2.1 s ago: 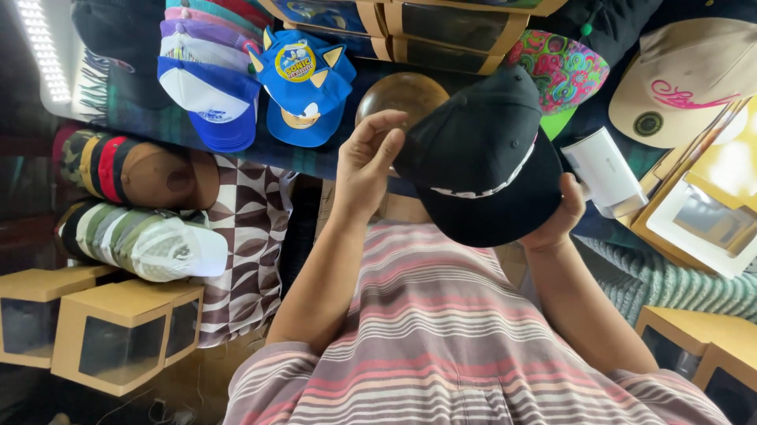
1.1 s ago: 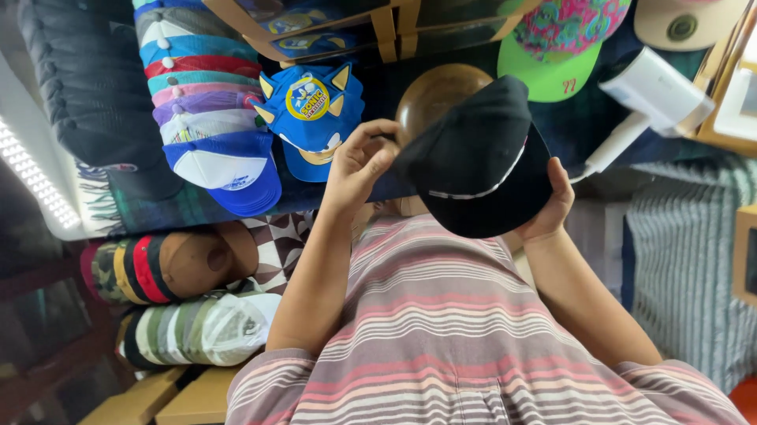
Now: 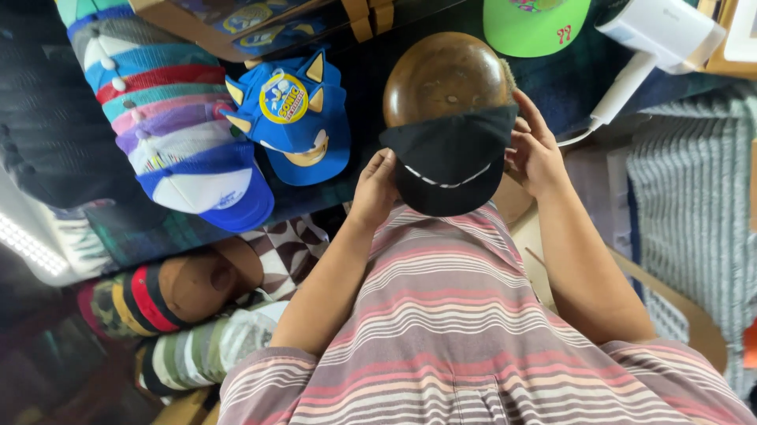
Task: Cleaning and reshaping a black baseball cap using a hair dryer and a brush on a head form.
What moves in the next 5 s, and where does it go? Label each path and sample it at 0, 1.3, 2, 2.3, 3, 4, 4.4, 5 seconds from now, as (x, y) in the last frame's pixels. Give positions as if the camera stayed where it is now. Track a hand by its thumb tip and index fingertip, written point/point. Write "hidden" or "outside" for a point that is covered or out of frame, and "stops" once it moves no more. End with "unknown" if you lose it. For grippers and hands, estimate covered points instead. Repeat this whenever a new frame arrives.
black baseball cap with white lettering: (450, 159) (488, 191) (512, 213) (540, 186) (459, 153) (454, 152) (457, 148) (462, 151)
left hand: (394, 152)/(401, 151) (528, 160)/(531, 141) (548, 218)/(563, 194) (550, 179)/(563, 166) (410, 173)/(413, 166) (434, 137)/(375, 124) (413, 120)/(374, 110) (443, 104)/(380, 86)
right hand: (511, 137)/(515, 100) (532, 109)/(521, 125) (578, 148)/(565, 141) (604, 127)/(591, 135) (514, 106)/(503, 112) (482, 113)/(501, 76) (488, 78)/(492, 50) (470, 96)/(478, 39)

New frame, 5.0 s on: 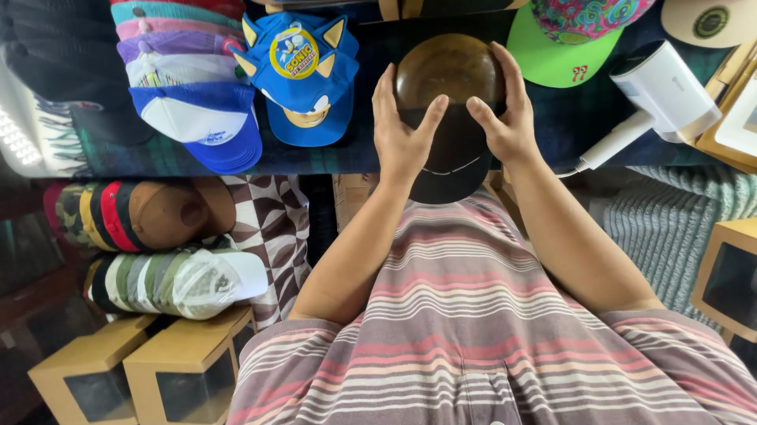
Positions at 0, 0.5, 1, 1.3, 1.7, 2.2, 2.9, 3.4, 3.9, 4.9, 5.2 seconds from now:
left hand: (443, 101)/(390, 67) (423, 100)/(390, 64) (416, 97)/(395, 61) (389, 80)/(399, 56) (385, 64)/(411, 51) (389, 74)/(416, 52) (384, 59)/(416, 46) (369, 77)/(396, 78) (366, 76)/(379, 69) (433, 91)/(390, 80) (421, 116)/(385, 89)
right hand: (470, 101)/(493, 48) (490, 83)/(502, 49) (500, 85)/(500, 54) (508, 66)/(488, 45) (524, 48)/(486, 49) (515, 49)/(483, 53) (539, 57)/(509, 64) (556, 81)/(522, 96) (502, 108)/(529, 81) (515, 76)/(505, 45) (526, 77)/(531, 81)

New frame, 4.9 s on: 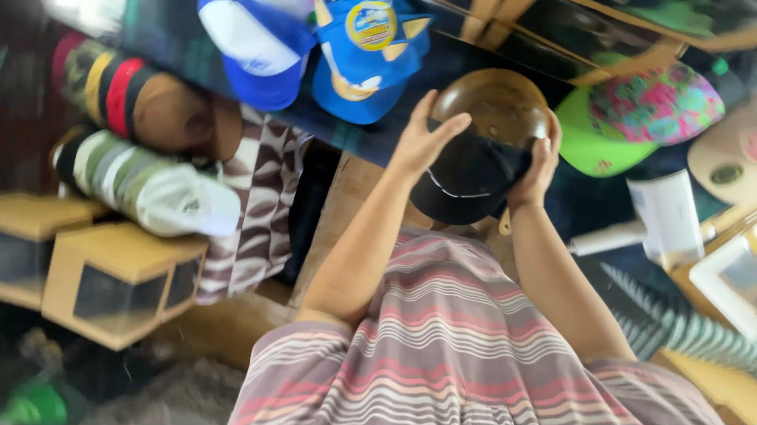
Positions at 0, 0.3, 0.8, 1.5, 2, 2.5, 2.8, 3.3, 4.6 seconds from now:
black baseball cap with white lettering: (470, 175) (463, 180) (454, 183) (463, 179) (463, 173) (476, 161) (481, 171) (442, 230) (299, 141)
left hand: (468, 117)/(434, 92) (448, 133)/(427, 96) (451, 149)/(420, 107) (468, 124)/(439, 84) (446, 67)/(471, 68) (448, 53)/(476, 69) (428, 66)/(460, 76) (390, 136)/(426, 155) (273, 184)/(287, 173)
right hand: (541, 138)/(545, 109) (550, 145)/(552, 152) (494, 177)/(527, 165) (536, 139)/(546, 113) (575, 107)/(533, 97) (553, 103)/(523, 98) (538, 110)/(526, 111) (511, 187)/(497, 188) (323, 116)/(306, 124)

